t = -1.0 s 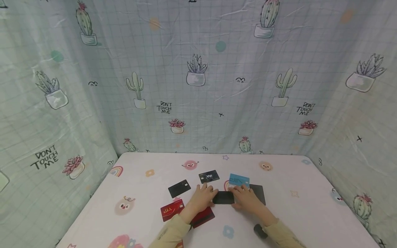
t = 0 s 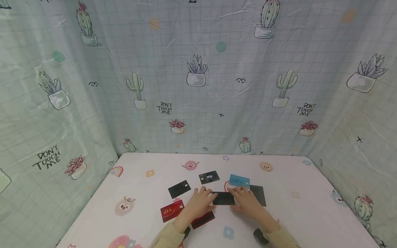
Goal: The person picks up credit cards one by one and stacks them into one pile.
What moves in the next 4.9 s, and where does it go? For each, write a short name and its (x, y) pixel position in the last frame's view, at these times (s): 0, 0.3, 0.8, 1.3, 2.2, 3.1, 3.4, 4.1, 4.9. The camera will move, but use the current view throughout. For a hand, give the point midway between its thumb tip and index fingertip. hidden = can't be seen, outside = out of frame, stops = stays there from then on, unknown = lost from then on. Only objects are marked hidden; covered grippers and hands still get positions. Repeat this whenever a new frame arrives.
left hand: (215, 202) (215, 204) (211, 210) (198, 223) (190, 230) (194, 224) stops
right hand: (228, 198) (226, 199) (222, 202) (216, 207) (208, 214) (206, 214) stops

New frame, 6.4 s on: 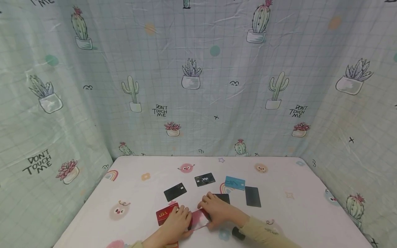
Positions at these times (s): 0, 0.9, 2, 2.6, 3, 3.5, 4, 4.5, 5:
red card with black stripe: (198, 219) (199, 219) (199, 219) (200, 219) (202, 219) (204, 219) (206, 218) (211, 215) (213, 211)
left hand: (191, 225) (191, 224) (190, 224) (192, 223) (194, 224) (195, 224) (198, 222) (201, 219) (203, 213)
right hand: (201, 218) (200, 219) (201, 219) (202, 219) (205, 218) (206, 219) (210, 217) (214, 217) (218, 212)

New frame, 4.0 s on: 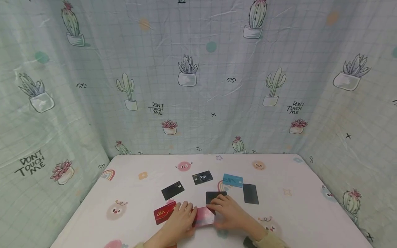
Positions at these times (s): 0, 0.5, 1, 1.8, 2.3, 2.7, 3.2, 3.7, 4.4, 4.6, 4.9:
red card with black stripe: (204, 216) (209, 214) (211, 209) (215, 200) stops
left hand: (196, 221) (199, 218) (201, 211) (205, 202) (207, 198) (208, 198) (208, 199) stops
right hand: (208, 216) (212, 215) (216, 210) (221, 202) (222, 198) stops

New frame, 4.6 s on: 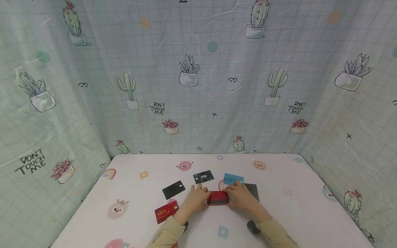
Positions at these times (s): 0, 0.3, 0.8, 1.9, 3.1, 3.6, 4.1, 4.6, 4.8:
left hand: (209, 201) (208, 201) (208, 201) (209, 200) (207, 194) (203, 188) (198, 181) (198, 176) (197, 175)
right hand: (224, 199) (224, 199) (224, 199) (223, 199) (222, 193) (223, 187) (220, 180) (215, 176) (214, 175)

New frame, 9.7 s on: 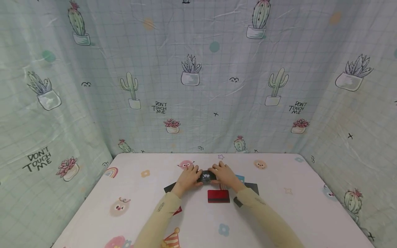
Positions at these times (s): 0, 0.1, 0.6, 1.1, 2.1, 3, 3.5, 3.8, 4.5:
black VIP card: (207, 176) (207, 176) (208, 178) (210, 181) (216, 188) (219, 193) stops
left hand: (201, 178) (201, 178) (203, 178) (204, 182) (210, 190) (211, 196) stops
right hand: (208, 177) (208, 177) (210, 178) (211, 181) (218, 189) (222, 193) (225, 194) stops

